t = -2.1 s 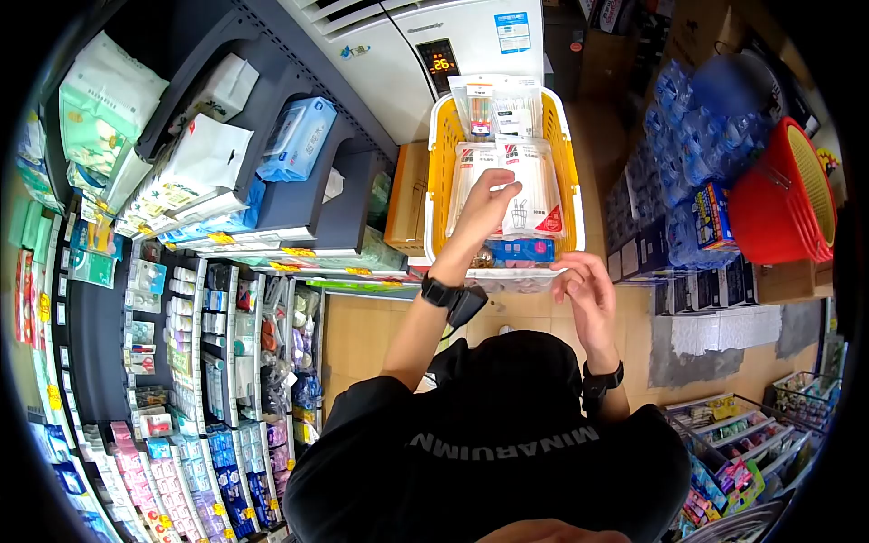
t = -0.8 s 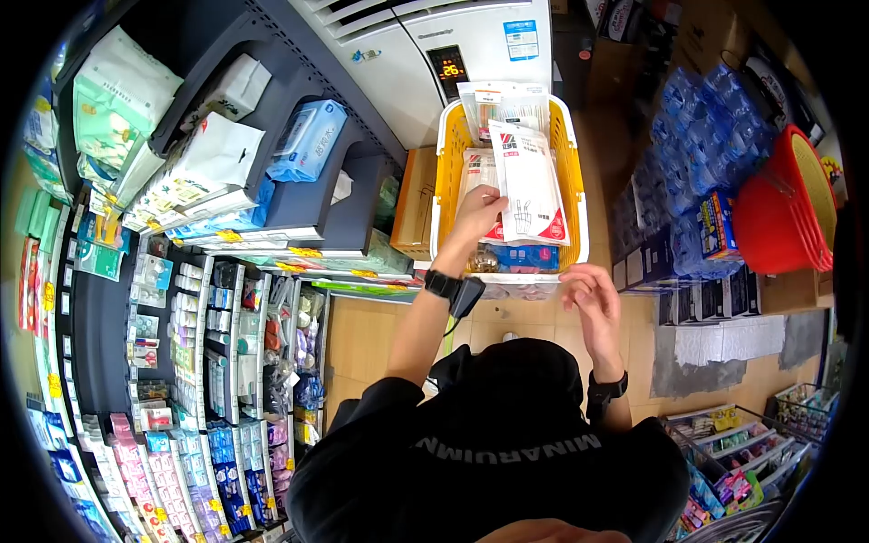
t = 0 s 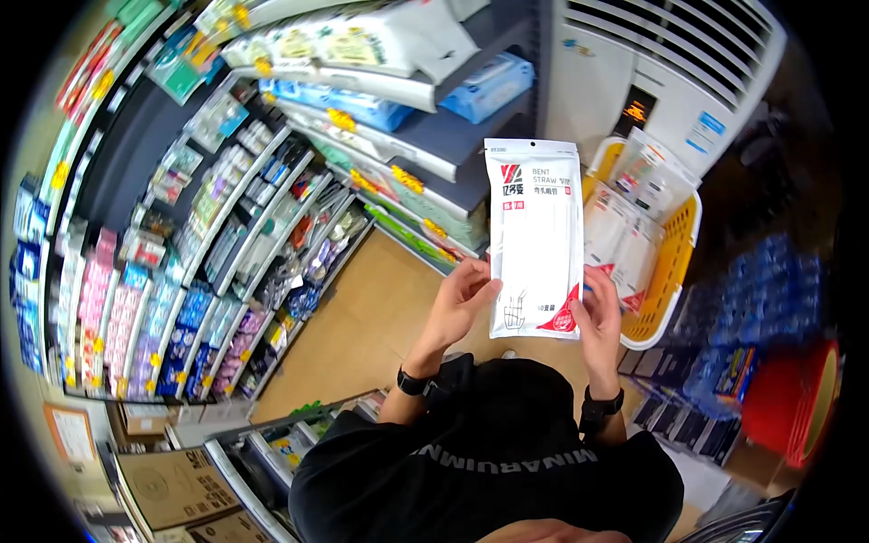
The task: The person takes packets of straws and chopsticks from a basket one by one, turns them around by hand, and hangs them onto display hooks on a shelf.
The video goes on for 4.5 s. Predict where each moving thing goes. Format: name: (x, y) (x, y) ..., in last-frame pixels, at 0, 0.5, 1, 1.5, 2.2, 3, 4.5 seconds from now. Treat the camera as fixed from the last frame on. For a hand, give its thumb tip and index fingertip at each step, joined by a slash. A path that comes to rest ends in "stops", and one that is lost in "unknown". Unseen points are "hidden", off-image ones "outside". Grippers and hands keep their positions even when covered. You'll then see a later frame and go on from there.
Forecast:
white packet of bent straws: (535, 239) (360, 252) (244, 269) (216, 269) (212, 260) (208, 287) (232, 231)
left hand: (498, 284)/(496, 278) (359, 304)/(356, 287) (253, 311)/(258, 300) (225, 306)/(228, 299) (221, 297)/(224, 290) (215, 303)/(235, 289) (235, 263)/(237, 257)
right hand: (574, 301)/(587, 269) (424, 287)/(425, 251) (295, 282)/(292, 250) (254, 280)/(252, 256) (250, 269)/(248, 246) (230, 307)/(229, 286) (273, 228)/(268, 217)

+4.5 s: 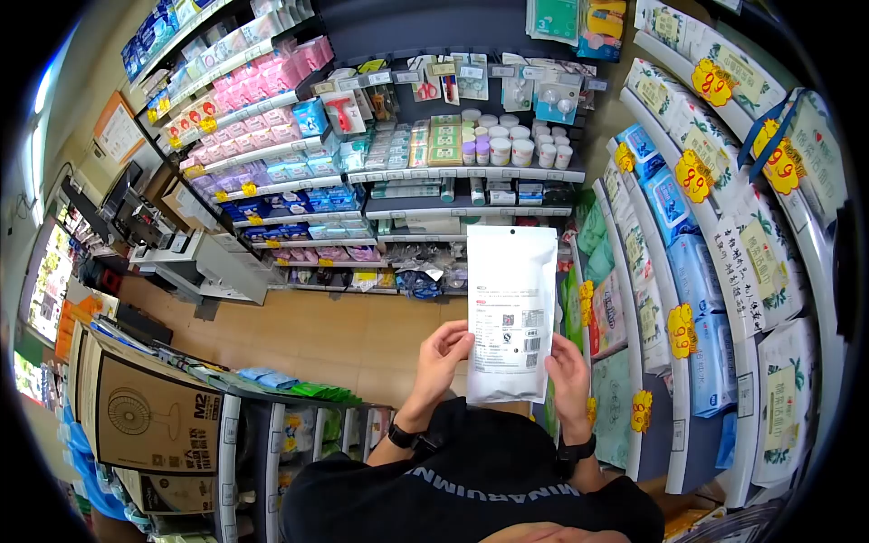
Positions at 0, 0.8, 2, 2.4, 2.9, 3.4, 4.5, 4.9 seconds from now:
white packet of bent straws: (511, 314) (515, 317) (516, 321) (513, 328) (509, 340) (520, 331) (495, 314) (485, 262)
left hand: (470, 336)/(475, 325) (472, 335)/(479, 323) (472, 339)/(479, 327) (482, 346)/(487, 332) (502, 360)/(503, 339) (506, 359)/(486, 329) (466, 335)/(466, 322) (452, 284)/(452, 276)
right hand: (546, 360)/(549, 336) (551, 361)/(560, 335) (543, 372)/(560, 341) (536, 376)/(549, 342) (515, 384)/(521, 348) (550, 370)/(547, 346) (515, 374)/(515, 349) (500, 323)/(502, 299)

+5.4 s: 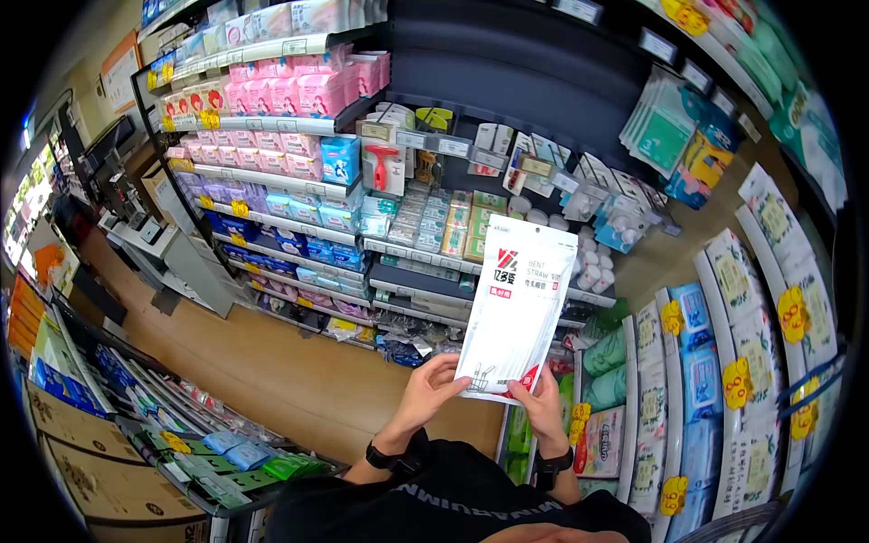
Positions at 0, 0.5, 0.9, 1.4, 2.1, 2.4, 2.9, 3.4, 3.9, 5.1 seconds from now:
white packet of bent straws: (517, 310) (488, 242) (531, 133) (551, 84) (555, 82) (555, 85) (547, 78) (541, 69) stops
left hand: (468, 380)/(467, 359) (442, 313)/(443, 293) (481, 201)/(478, 170) (506, 137)/(502, 112) (517, 133)/(510, 108) (517, 138)/(511, 115) (511, 143)/(499, 117) (495, 169)/(486, 134) (465, 224)/(468, 193) (522, 381)/(528, 365)
right hand: (512, 382)/(520, 355) (486, 320)/(499, 298) (531, 203)/(541, 185) (552, 140)/(561, 125) (560, 135)/(567, 124) (563, 136)/(570, 125) (558, 121)/(561, 116) (546, 108)/(550, 110) (523, 212)/(532, 184) (555, 417)/(551, 396)

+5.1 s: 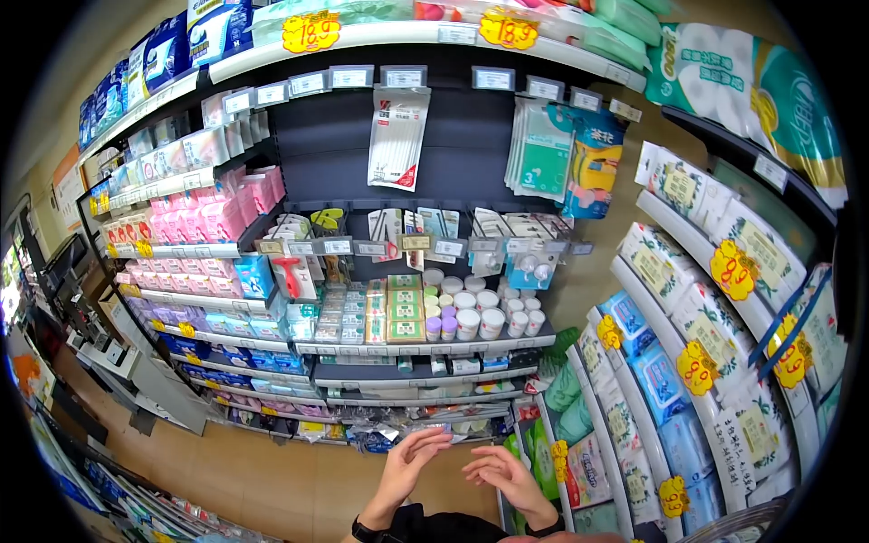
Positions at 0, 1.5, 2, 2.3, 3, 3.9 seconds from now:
left hand: (433, 446)/(440, 430) outside outside outside unknown
right hand: (482, 471)/(475, 452) outside outside outside unknown

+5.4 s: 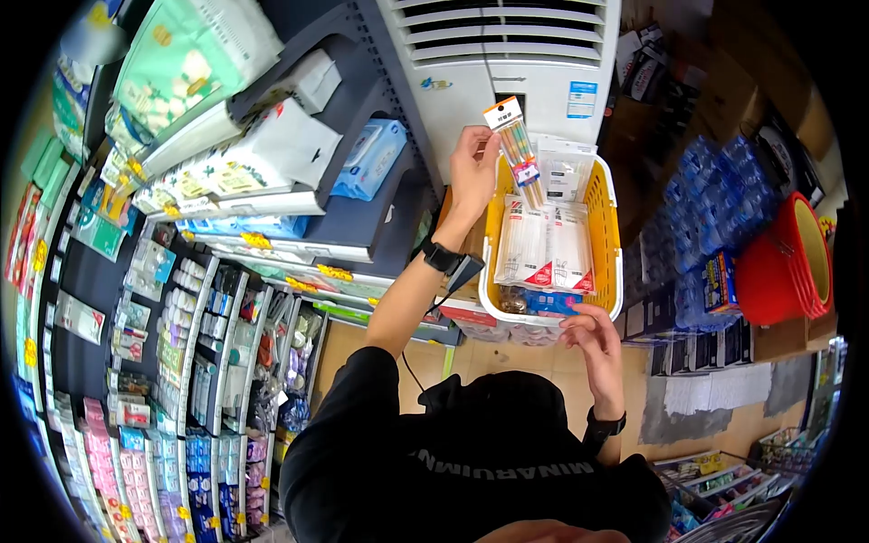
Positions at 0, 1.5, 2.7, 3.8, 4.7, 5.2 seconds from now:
narrow packet of colorful chopsticks: (517, 153) (283, 440) (285, 394) (300, 378) stops
left hand: (498, 138)/(494, 136) (253, 461)/(254, 455) (270, 418)/(271, 412) (277, 397)/(282, 388) stops
right hand: (580, 331)/(576, 308) (281, 459)/(276, 452) (278, 399)/(269, 390) (288, 379)/(283, 372) stops

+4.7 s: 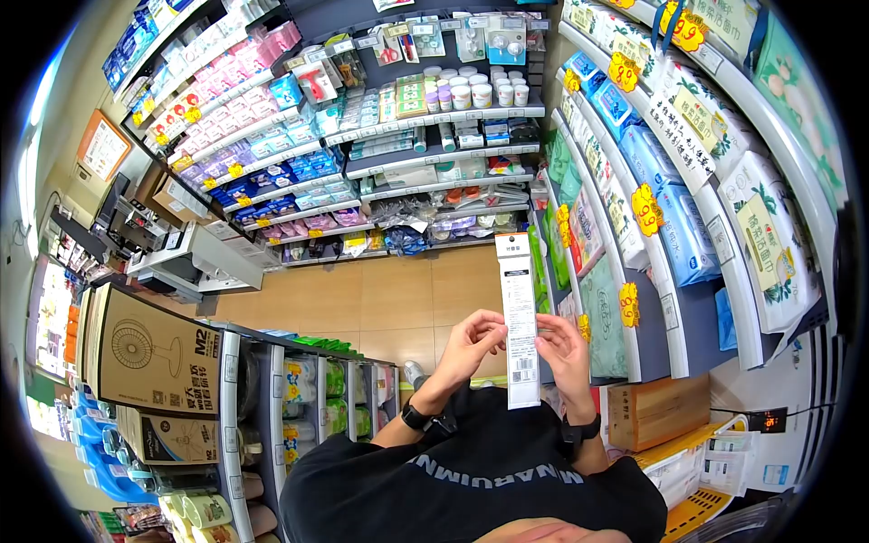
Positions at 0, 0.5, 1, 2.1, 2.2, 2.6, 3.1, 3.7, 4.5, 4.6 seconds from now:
narrow packet of colorful chopsticks: (519, 320) (517, 324) (515, 324) (520, 325) (520, 327) (516, 332) (517, 341) (515, 331) (481, 277) (474, 258)
left hand: (503, 330)/(506, 323) (500, 331)/(504, 325) (497, 329)/(503, 323) (504, 333)/(511, 328) (507, 336)/(515, 330) (509, 339)/(513, 331) (508, 345)/(508, 336) (504, 347)/(505, 343) (473, 295)/(476, 289) (466, 275)/(468, 269)
right hand: (537, 341)/(538, 318) (533, 346)/(536, 320) (532, 346)/(535, 320) (530, 351)/(537, 324) (528, 353)/(534, 327) (522, 359)/(523, 340) (529, 360)/(531, 339) (527, 357)/(530, 335) (509, 338)/(509, 320) (505, 324)/(503, 309)

